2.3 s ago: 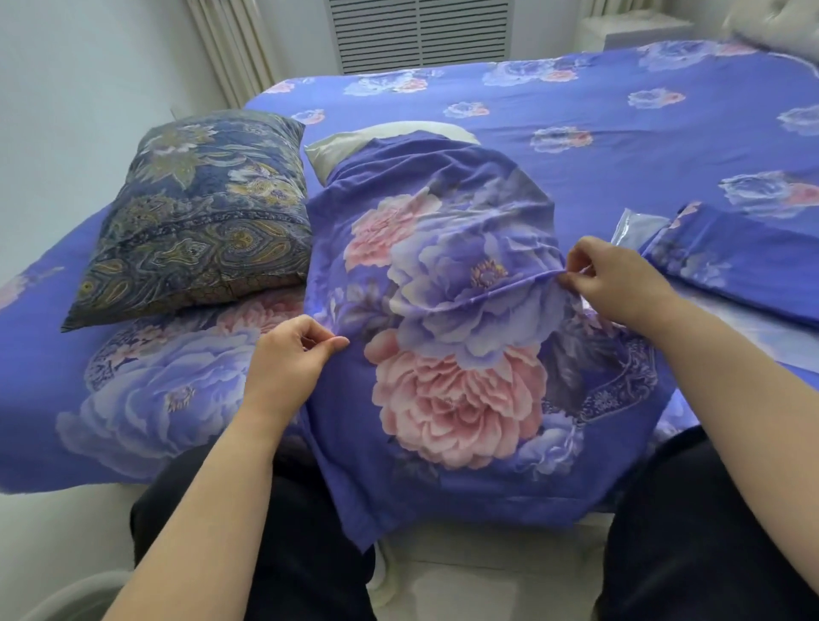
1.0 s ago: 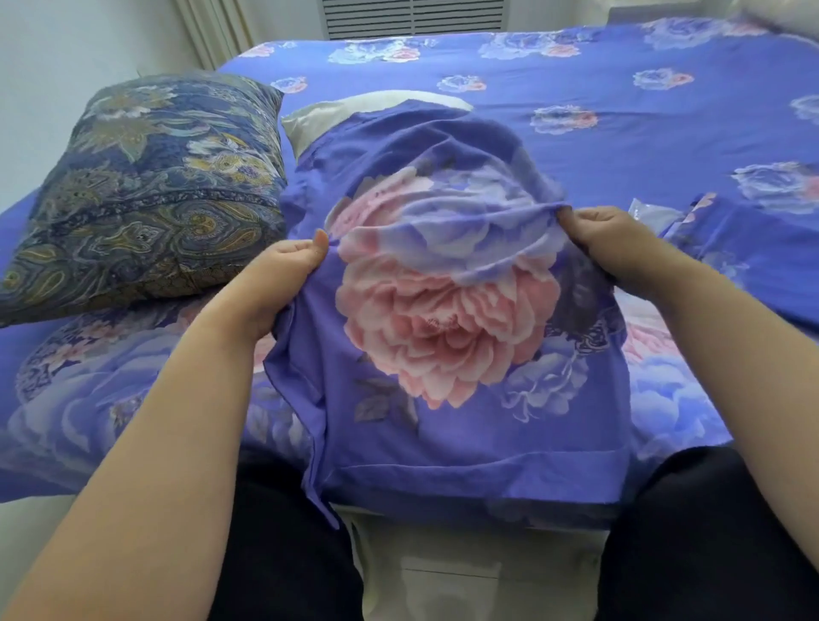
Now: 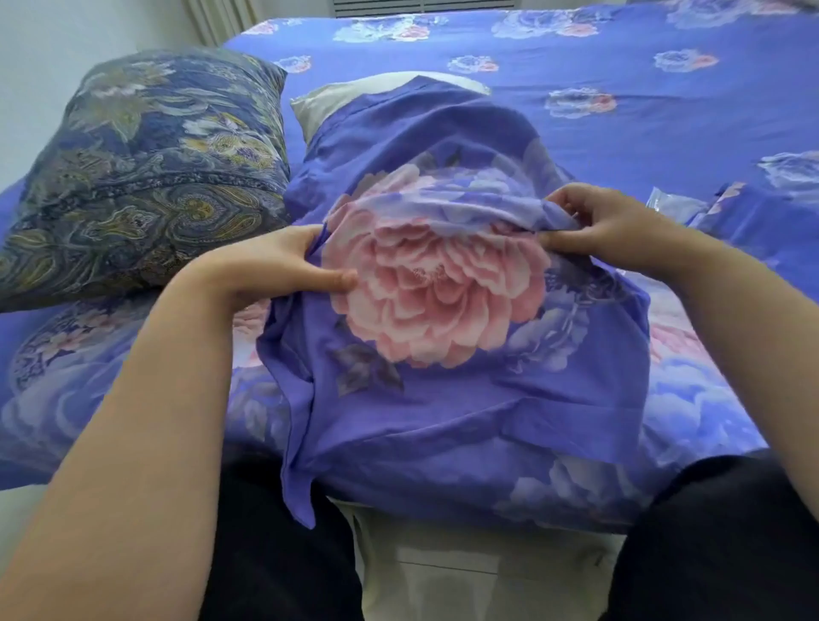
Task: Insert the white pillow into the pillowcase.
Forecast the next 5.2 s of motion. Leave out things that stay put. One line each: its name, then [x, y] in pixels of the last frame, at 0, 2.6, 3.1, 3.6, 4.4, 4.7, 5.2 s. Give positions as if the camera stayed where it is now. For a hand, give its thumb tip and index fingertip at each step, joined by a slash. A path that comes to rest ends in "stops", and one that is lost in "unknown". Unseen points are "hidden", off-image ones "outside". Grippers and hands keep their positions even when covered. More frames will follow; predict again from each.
purple floral pillowcase: [445, 275] [439, 256] [417, 279] [425, 275] [452, 286] [450, 276] [409, 244]
white pillow: [361, 90] [352, 88] [371, 91] [399, 84] [533, 100] [540, 101] [547, 101]
left hand: [367, 263]/[362, 263] [311, 293]/[319, 291] [278, 279]/[283, 296] [459, 331]/[453, 323] [531, 369]/[521, 352] [503, 346]/[493, 315] [486, 269]/[506, 273]
right hand: [528, 240]/[540, 230] [601, 248]/[588, 257] [534, 286]/[530, 295] [543, 297]/[527, 284] [572, 289]/[559, 301] [552, 258]/[502, 282] [494, 355]/[481, 347]

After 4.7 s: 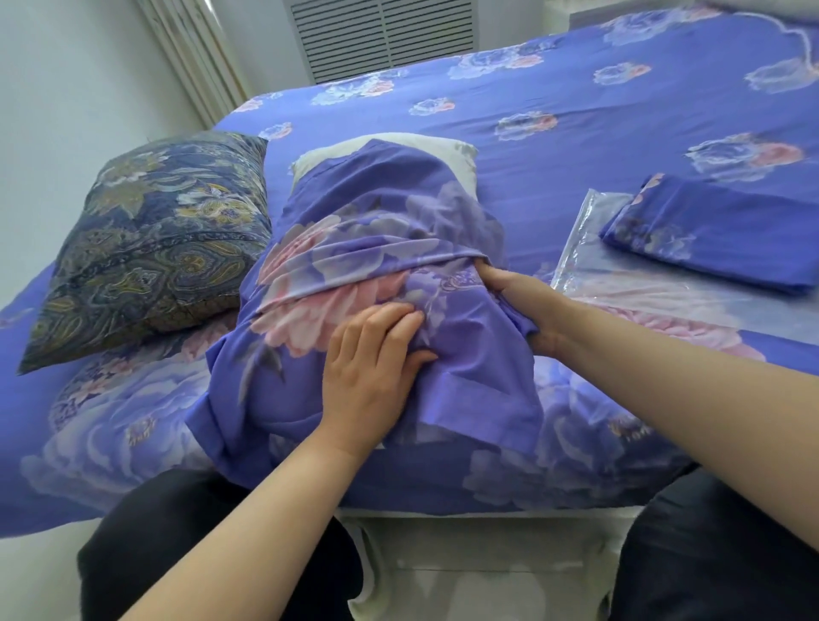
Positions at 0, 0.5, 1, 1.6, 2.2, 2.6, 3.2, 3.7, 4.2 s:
purple floral pillowcase: [377, 284] [334, 263] [374, 291] [363, 303] [383, 306] [368, 303] [363, 314] [368, 302] [388, 314]
white pillow: [416, 143] [413, 144] [393, 144] [388, 147] [283, 163] [257, 176] [249, 175] [242, 175] [282, 172]
left hand: [422, 333]/[411, 309] [388, 272]/[396, 272] [418, 325]/[415, 342] [249, 349]/[262, 343] [301, 306]/[316, 310] [266, 327]/[276, 334] [256, 326]/[283, 326] [250, 266]/[253, 287] [304, 273]/[300, 290]
right hand: [462, 259]/[429, 285] [428, 345]/[416, 339] [486, 261]/[491, 271] [422, 279]/[427, 246] [300, 419]/[304, 395] [296, 392]/[298, 374] [280, 363]/[318, 383] [248, 353]/[312, 376] [281, 408]/[340, 415]

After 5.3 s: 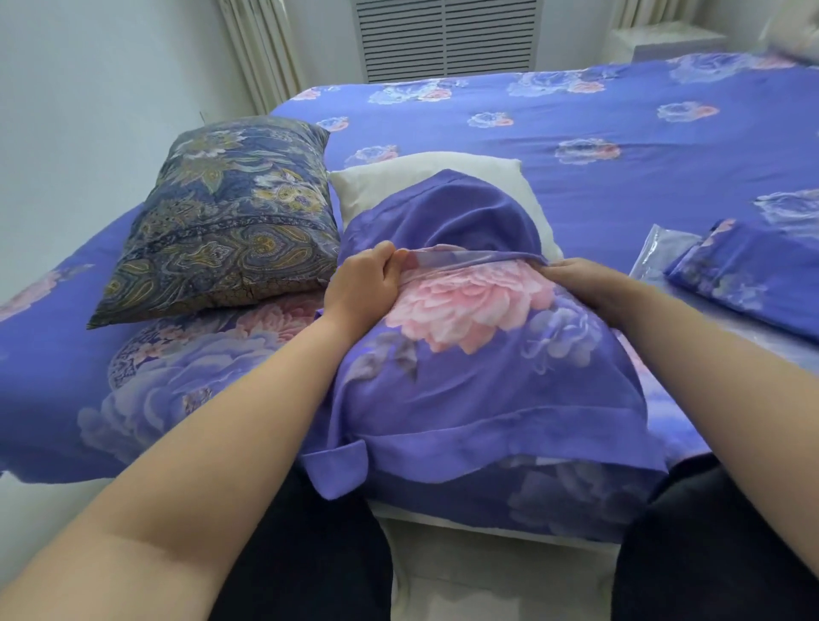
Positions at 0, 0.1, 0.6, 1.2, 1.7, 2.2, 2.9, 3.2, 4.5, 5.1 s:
purple floral pillowcase: [467, 327] [461, 330] [478, 343] [463, 329] [462, 326] [467, 298] [486, 303] [489, 315] [479, 359] [504, 325]
white pillow: [422, 166] [430, 164] [447, 166] [486, 170] [503, 173] [525, 169] [507, 163] hidden [514, 170] [534, 168]
left hand: [399, 251]/[386, 272] [393, 256]/[380, 277] [499, 271]/[495, 263] [596, 434]/[588, 371] [562, 378]/[552, 395] [497, 349]/[505, 370] [493, 355]/[492, 364] [555, 407]/[537, 423] [423, 284]/[406, 281] [397, 256]/[395, 250]
right hand: [515, 264]/[517, 292] [498, 274]/[508, 315] [508, 277]/[552, 303] [556, 341]/[555, 336] [549, 320]/[564, 335] [554, 246]/[552, 272] [569, 249]/[548, 258] [553, 215]/[556, 226] [554, 293]/[566, 270] [552, 252]/[563, 252]

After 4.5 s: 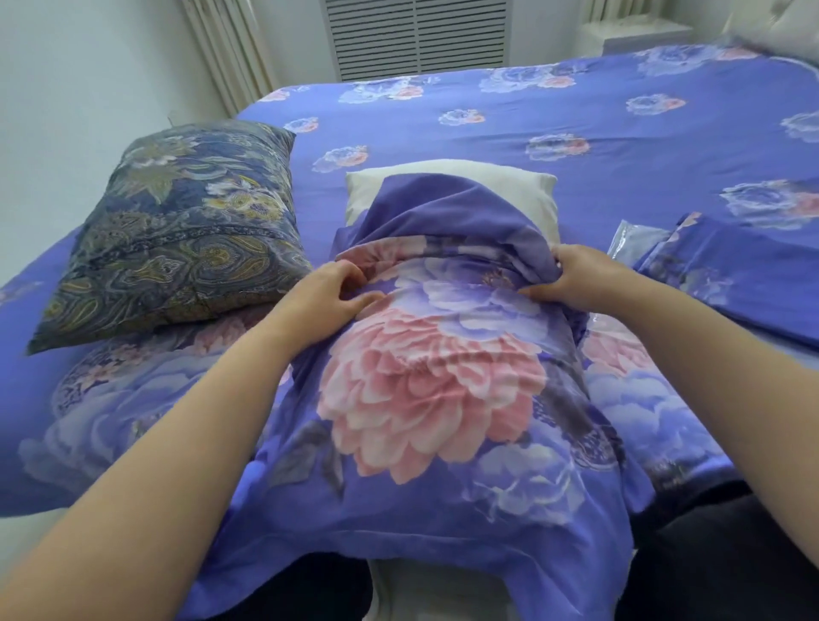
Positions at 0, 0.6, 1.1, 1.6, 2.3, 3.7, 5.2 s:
purple floral pillowcase: [442, 371] [469, 332] [451, 357] [453, 367] [480, 368] [470, 403] [482, 368]
white pillow: [467, 172] [490, 169] [480, 180] [467, 173] [360, 188] [440, 211] [449, 198]
left hand: [379, 295]/[362, 292] [353, 266]/[352, 259] [351, 275]/[351, 279] [379, 316]/[352, 283] [411, 291]/[403, 255] [420, 408]/[390, 399] [365, 331]/[341, 349]
right hand: [515, 299]/[528, 274] [515, 255]/[526, 254] [498, 290]/[515, 261] [537, 277]/[560, 231] [550, 258]/[546, 281] [536, 388]/[547, 377] [574, 329]/[609, 337]

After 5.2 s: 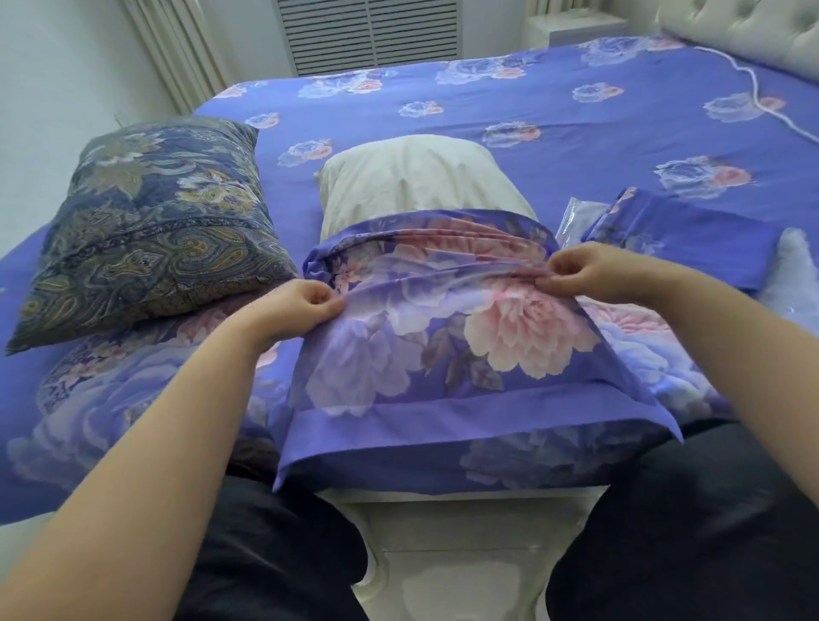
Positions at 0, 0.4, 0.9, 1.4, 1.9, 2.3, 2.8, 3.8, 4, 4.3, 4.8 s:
purple floral pillowcase: [454, 327] [435, 310] [436, 309] [435, 318] [461, 306] [554, 295] [556, 298] [529, 311] [503, 303] [508, 313] [492, 314]
white pillow: [416, 177] [415, 166] [407, 171] [407, 183] [394, 179] [372, 226] [373, 219] [364, 204] [337, 210] [315, 164] [377, 61]
left hand: [348, 303]/[327, 320] [311, 281]/[310, 294] [325, 274]/[319, 290] [381, 304]/[367, 308] [353, 263]/[341, 268] [501, 295]/[475, 248] [449, 287]/[424, 288] [415, 267]/[406, 274] [401, 268]/[395, 259] [466, 107]/[443, 141] [311, 108]/[314, 112]
right hand: [531, 286]/[559, 290] [478, 248]/[482, 271] [486, 281]/[507, 280] [498, 252]/[517, 257] [426, 336]/[425, 364] [578, 298]/[596, 332] [556, 340]/[549, 374] [713, 239]/[650, 273] [647, 137]/[597, 186] [613, 165]/[601, 221] [730, 205]/[726, 260]

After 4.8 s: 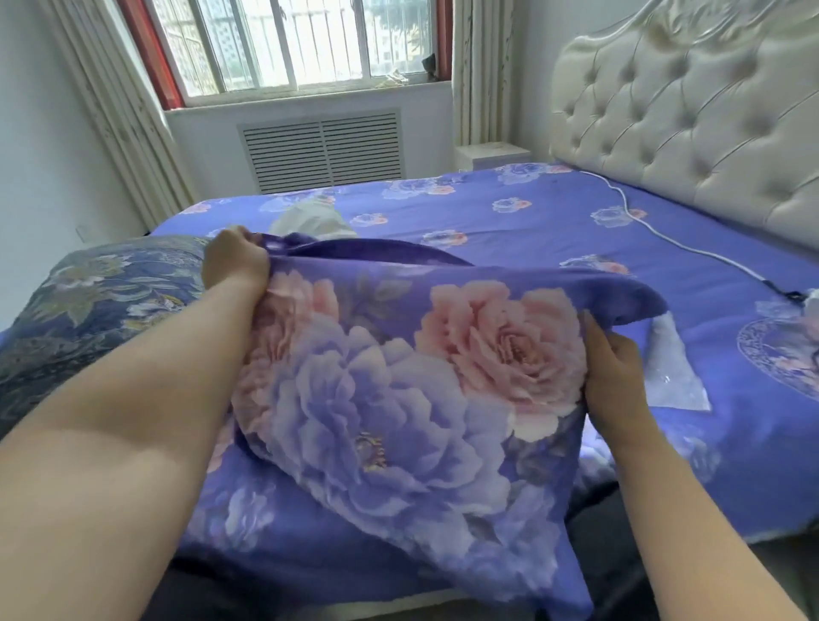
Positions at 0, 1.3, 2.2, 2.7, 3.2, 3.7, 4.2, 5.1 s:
purple floral pillowcase: [416, 403] [432, 383] [428, 348] [390, 381] [383, 388] [392, 389] [430, 318] [451, 365]
white pillow: [311, 220] [313, 270] [178, 276] [150, 378] [126, 380] [132, 397] outside [218, 380]
left hand: [264, 243]/[267, 245] [286, 312]/[277, 315] [265, 307]/[260, 323] [249, 427]/[244, 445] [211, 394]/[208, 402] [238, 458]/[243, 419] [165, 214]/[171, 196] [376, 331]/[327, 288]
right hand: [560, 314]/[569, 352] [569, 269]/[554, 313] [530, 332]/[541, 333] [523, 364]/[529, 392] [518, 375]/[532, 404] [531, 393]/[551, 382] [597, 268]/[595, 276] [383, 380]/[376, 344]

